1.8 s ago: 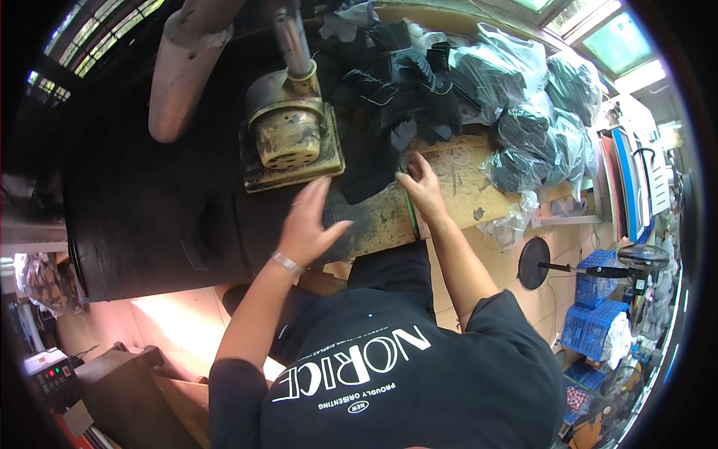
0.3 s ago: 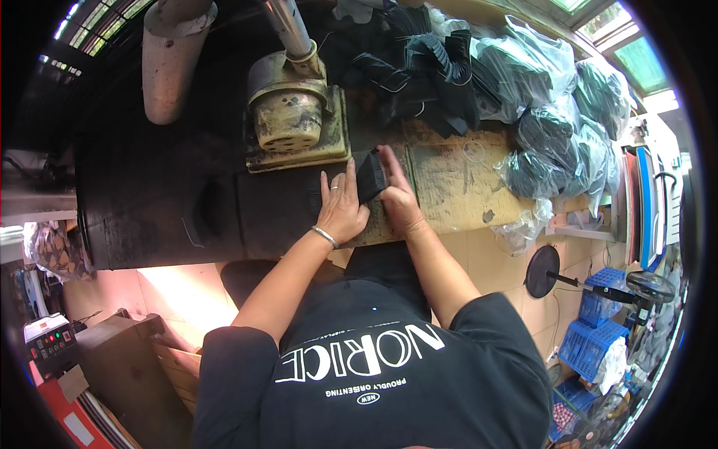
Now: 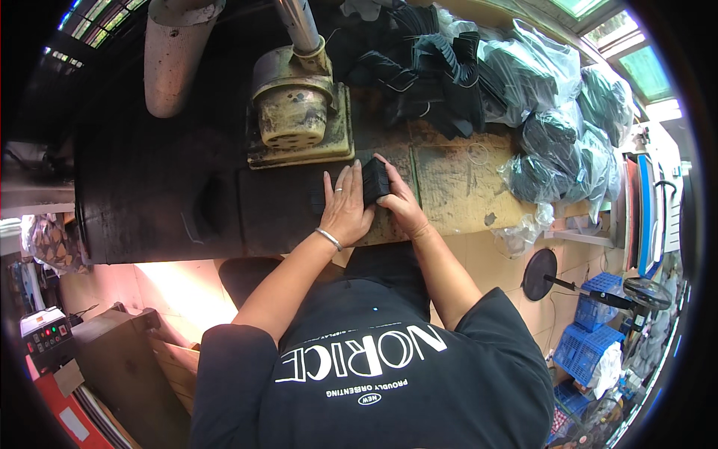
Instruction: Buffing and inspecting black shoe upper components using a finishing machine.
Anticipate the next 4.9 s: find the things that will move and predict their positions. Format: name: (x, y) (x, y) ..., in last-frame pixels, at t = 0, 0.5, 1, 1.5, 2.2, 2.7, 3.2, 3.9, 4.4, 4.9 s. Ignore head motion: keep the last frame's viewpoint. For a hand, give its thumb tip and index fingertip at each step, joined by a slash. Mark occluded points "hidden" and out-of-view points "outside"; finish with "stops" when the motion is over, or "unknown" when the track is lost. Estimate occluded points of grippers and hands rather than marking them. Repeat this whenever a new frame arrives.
stack of black shoe upper pieces: (369, 183) (369, 191) (359, 198) (355, 183) (343, 181) (351, 175) (352, 177) (356, 198) (347, 187) (343, 181)
left hand: (371, 208)/(355, 163) (366, 218)/(359, 177) (341, 220)/(341, 178) (319, 200)/(326, 181) (342, 206)/(323, 150) (350, 196)/(344, 169) (346, 207)/(342, 182) (351, 215)/(355, 201) (347, 203)/(335, 174) (349, 199)/(345, 176)
right hand: (385, 203)/(377, 157) (386, 212)/(382, 165) (374, 214)/(376, 180) (376, 200)/(374, 151) (365, 195)/(357, 163) (366, 204)/(362, 177) (364, 206)/(360, 191) (369, 188)/(359, 175) (374, 207)/(355, 167) (365, 199)/(359, 161)

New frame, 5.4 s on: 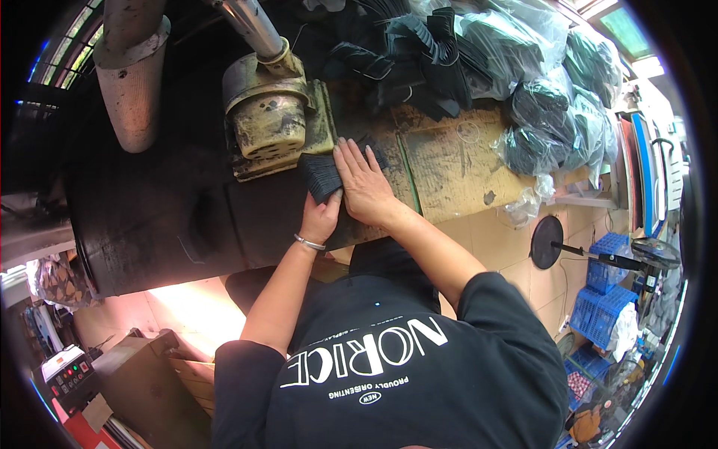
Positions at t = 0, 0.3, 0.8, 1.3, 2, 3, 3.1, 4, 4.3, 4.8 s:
stack of black shoe upper pieces: (330, 174) (330, 176) (321, 178) (327, 178) (192, 206) (131, 123) (131, 123) (118, 149) (115, 159) (120, 168)
left hand: (343, 193)/(337, 172) (337, 197)/(324, 173) (324, 197)/(310, 172) (332, 193)/(315, 171) (197, 228)/(175, 217) (147, 141)/(123, 135) (147, 142)/(123, 136) (133, 167)/(111, 162) (128, 177)/(107, 172) (130, 189)/(109, 183)
right hand: (347, 188)/(340, 149) (351, 196)/(344, 158) (344, 201)/(331, 163) (349, 206)/(338, 166) (333, 233)/(313, 203) (332, 229)/(315, 213) (332, 229)/(315, 213) unknown

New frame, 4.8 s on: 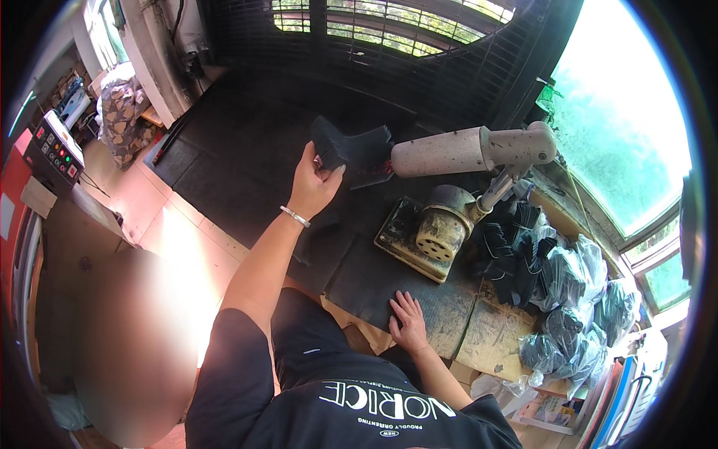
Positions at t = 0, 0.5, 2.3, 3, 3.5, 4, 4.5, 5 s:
stack of black shoe upper pieces: (351, 152) (361, 154) (362, 159) (376, 160) (378, 155) (375, 162) (361, 174) (380, 168)
left hand: (342, 169)/(331, 145) (352, 170)/(342, 147) (354, 176)/(345, 153) (369, 176)/(359, 152) (384, 174)/(374, 151) (369, 177)/(361, 154) (351, 187)/(341, 162) (375, 183)/(366, 159)

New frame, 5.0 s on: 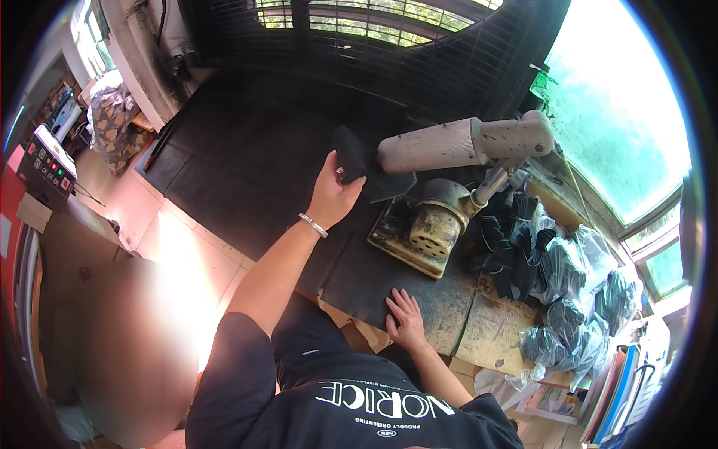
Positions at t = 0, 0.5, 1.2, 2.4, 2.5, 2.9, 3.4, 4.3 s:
stack of black shoe upper pieces: (369, 165) (372, 167) (351, 178) (371, 178) (367, 179) (357, 180) (340, 200) (366, 290)
left hand: (364, 180)/(354, 156) (372, 180)/(362, 155) (342, 192)/(332, 165) (361, 190)/(353, 163) (357, 192)/(348, 164) (344, 196)/(336, 168) (325, 217)/(318, 189) (360, 305)/(370, 273)

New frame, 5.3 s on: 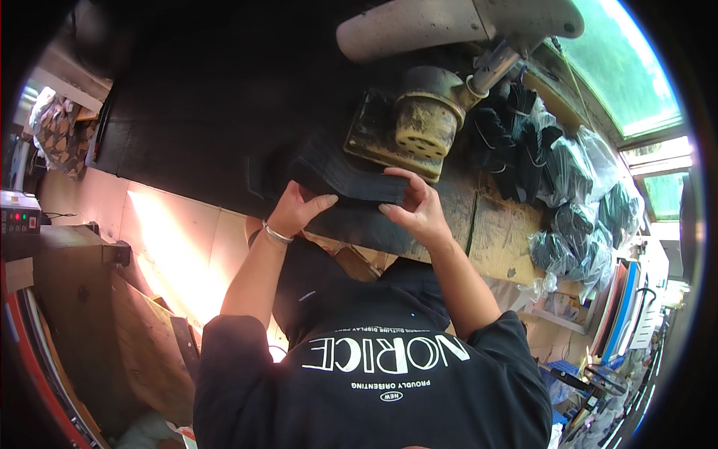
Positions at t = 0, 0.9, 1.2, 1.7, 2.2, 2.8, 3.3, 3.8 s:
stack of black shoe upper pieces: (343, 177) (343, 135) (342, 104) (363, 74) (355, 75) (358, 87) (356, 94) (350, 98)
left hand: (333, 201)/(333, 172) (347, 160)/(354, 139) (344, 123)/(351, 111) (361, 81)/(365, 71) (361, 89)/(363, 76) (360, 108)/(362, 94) (357, 123)/(360, 107) (350, 128)/(352, 113)
right hand: (385, 210)/(388, 170) (360, 166)/(383, 139) (380, 189)/(398, 161) (386, 223)/(382, 210) stops

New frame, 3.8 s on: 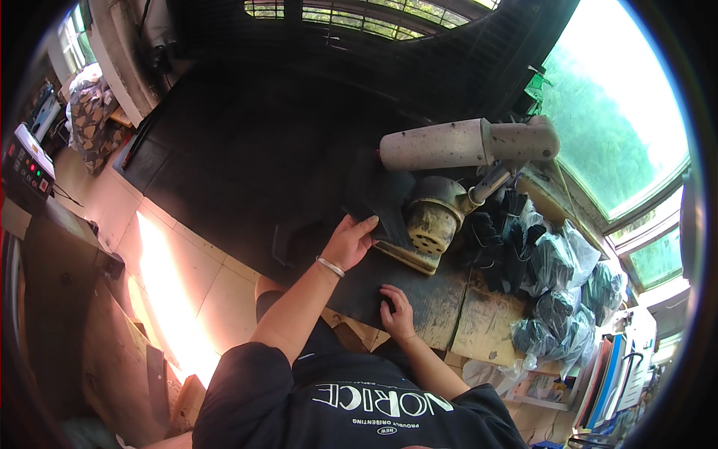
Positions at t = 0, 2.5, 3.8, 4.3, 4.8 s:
stack of black shoe upper pieces: (376, 194) (373, 174) (365, 199) (363, 179) (373, 170)
left hand: (372, 219)/(375, 207) (370, 191)/(371, 182) (361, 225)/(362, 209) (361, 200)/(361, 186) (361, 177)/(370, 155)

